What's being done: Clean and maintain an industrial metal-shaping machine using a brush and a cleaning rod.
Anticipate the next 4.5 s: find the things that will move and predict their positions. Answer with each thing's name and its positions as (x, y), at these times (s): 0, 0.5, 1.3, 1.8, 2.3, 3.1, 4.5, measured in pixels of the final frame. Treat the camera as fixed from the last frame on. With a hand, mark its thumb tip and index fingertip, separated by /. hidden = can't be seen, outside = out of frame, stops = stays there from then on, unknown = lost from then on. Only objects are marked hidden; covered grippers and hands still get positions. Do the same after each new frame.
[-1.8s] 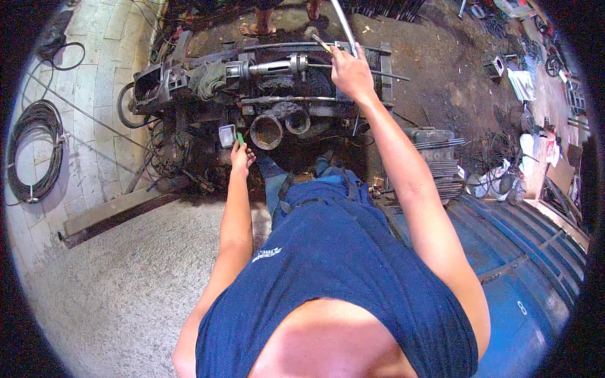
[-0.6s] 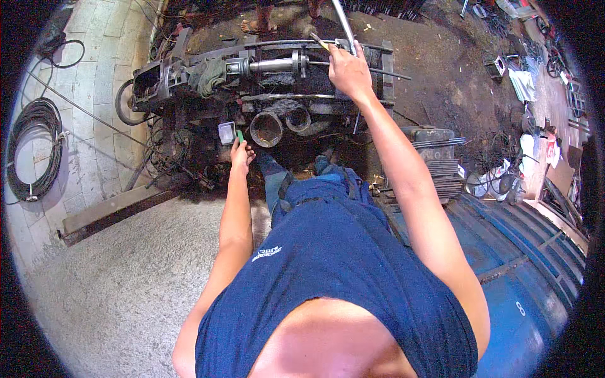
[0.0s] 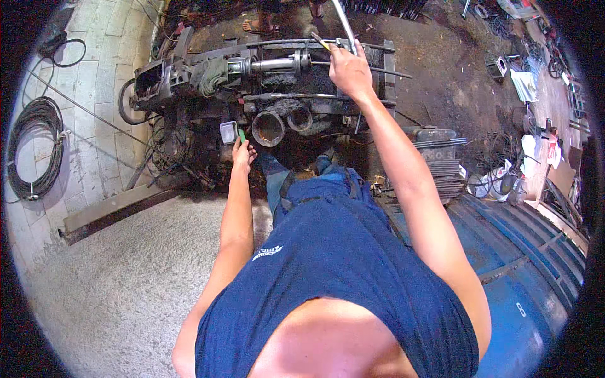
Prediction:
small wooden-handled brush: (320, 41) (319, 44) (314, 96) (322, 39) stops
long silver handle bar: (354, 45) (357, 54) (360, 64) (361, 63) (358, 61) stops
right hand: (334, 58)/(334, 46) (329, 65)/(329, 50) (320, 116)/(324, 100) (337, 59)/(330, 42) stops

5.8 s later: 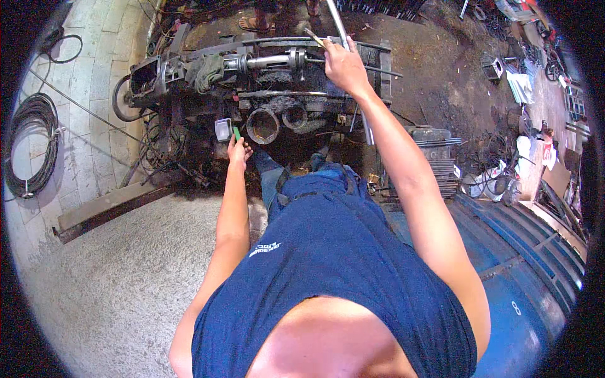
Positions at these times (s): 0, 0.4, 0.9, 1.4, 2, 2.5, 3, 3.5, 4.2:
small wooden-handled brush: (316, 39) (313, 37) (314, 38) (314, 38) (313, 38) (311, 38) (310, 39) (311, 38) (342, 130)
right hand: (328, 54)/(326, 41) (325, 54)/(323, 41) (327, 54)/(324, 41) (326, 54)/(325, 41) (325, 54)/(323, 41) (323, 54)/(321, 41) (323, 54)/(321, 41) (323, 53)/(322, 41) (347, 141)/(345, 134)

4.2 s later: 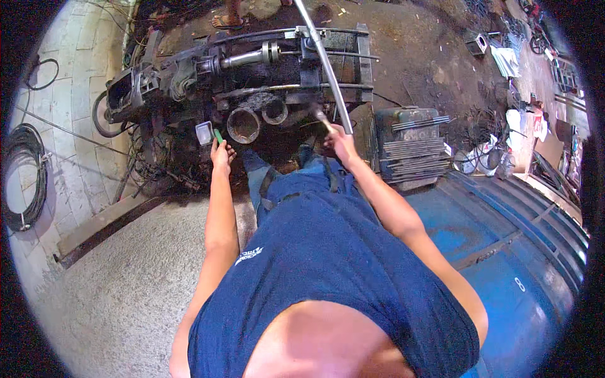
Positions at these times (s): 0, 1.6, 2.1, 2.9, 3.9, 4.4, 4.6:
small wooden-handled brush: (324, 120) hidden hidden hidden (346, 78) stops
long silver handle bar: (324, 59) (323, 53) (322, 56) (320, 56) (313, 44) stops
thin metal cleaning rod: (333, 110) (333, 110) (333, 110) (333, 110) (335, 116) (335, 118) (334, 123)
left hand: (225, 141)/(218, 136) (226, 141)/(218, 137) (224, 141)/(218, 138) (223, 142)/(218, 139) (223, 158)/(217, 158) (226, 145)/(221, 139) (224, 140)/(218, 133)
right hand: (331, 131)/(328, 124) (302, 29)/(315, 11) (302, 30)/(309, 11) (300, 31)/(305, 12) (347, 86)/(349, 90) (334, 132)/(335, 128) (341, 144)/(340, 145)

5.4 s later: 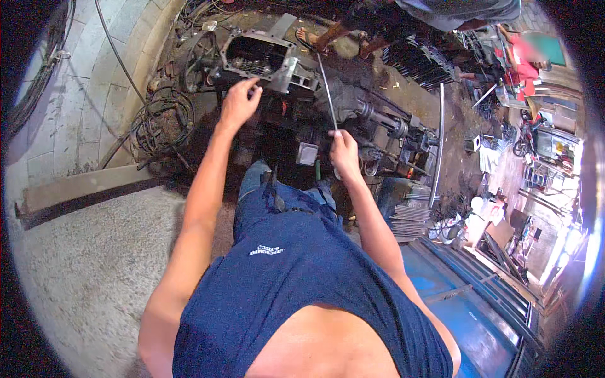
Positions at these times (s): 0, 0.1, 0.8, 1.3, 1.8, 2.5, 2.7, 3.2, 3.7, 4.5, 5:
thin metal cleaning rod: (328, 94) (308, 77) (276, 76) (254, 78) (270, 76) (281, 50) (284, 51) (276, 61) (284, 55) (334, 134) (399, 183)
spoked pulley wheel: (199, 62) (199, 62) (208, 60) (211, 62) (206, 62) (208, 63) (210, 61) (192, 63) (207, 61) (199, 46) (191, 59)
left hand: (258, 88)/(255, 79) (244, 75)/(241, 66) (201, 43)/(199, 52) (207, 34)/(199, 45) (206, 37)/(198, 46) (208, 33)/(199, 40) (207, 35)/(198, 42) (191, 60)/(189, 63) (201, 42)/(196, 49) (198, 55)/(180, 50) (284, 176)/(275, 179)
right hand: (336, 135)/(329, 138) (322, 123)/(313, 127) (285, 104)/(280, 109) (262, 103)/(258, 106) (292, 104)/(292, 111) (325, 59)/(332, 60) (322, 67)/(334, 70) (321, 79)/(326, 84) (326, 74)/(329, 74) (343, 168)/(341, 175) (389, 191)/(386, 191)

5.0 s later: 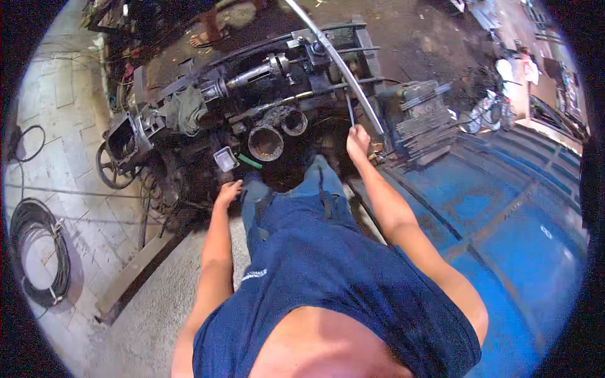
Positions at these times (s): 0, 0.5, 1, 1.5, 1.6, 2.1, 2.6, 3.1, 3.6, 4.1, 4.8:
long silver handle bar: (340, 62) (340, 62) (317, 30) (318, 32) (315, 32) (326, 40) (328, 35) (324, 39) (325, 39) (321, 38) (326, 38)
green-handled lever: (250, 162) (247, 161) (238, 158) stops
left hand: (237, 181)/(236, 186) (246, 159)/(252, 162) (235, 155)/(241, 156) (238, 156)/(243, 155) (238, 157)/(242, 156) (241, 155)/(243, 155) (244, 154)/(244, 154) (240, 154)/(242, 156) stops
right hand: (349, 126)/(350, 127) (348, 97)/(352, 94) (302, 44)/(306, 27) (309, 30)/(313, 13) (308, 31)/(314, 16) (315, 34)/(325, 30) (318, 32)/(329, 27) (316, 35)/(324, 33) stops

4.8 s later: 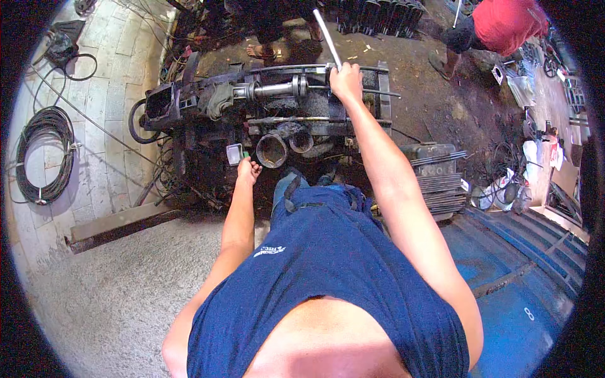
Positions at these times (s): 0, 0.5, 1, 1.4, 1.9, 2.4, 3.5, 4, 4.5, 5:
left hand: (248, 156)/(251, 159) (249, 157)/(251, 159) (249, 157)/(251, 159) (249, 157)/(251, 159) (249, 157)/(251, 158) (249, 157)/(251, 158) (249, 158)/(250, 158) (249, 157)/(251, 158) (246, 119)/(239, 108) unknown
right hand: (334, 69)/(345, 68) (335, 69)/(345, 69) (337, 69)/(346, 69) (337, 68)/(346, 69) (337, 69)/(346, 69) (339, 69)/(347, 68) (340, 68)/(349, 69) (342, 67)/(350, 69) (372, 83)/(363, 81) (361, 92)/(362, 82)

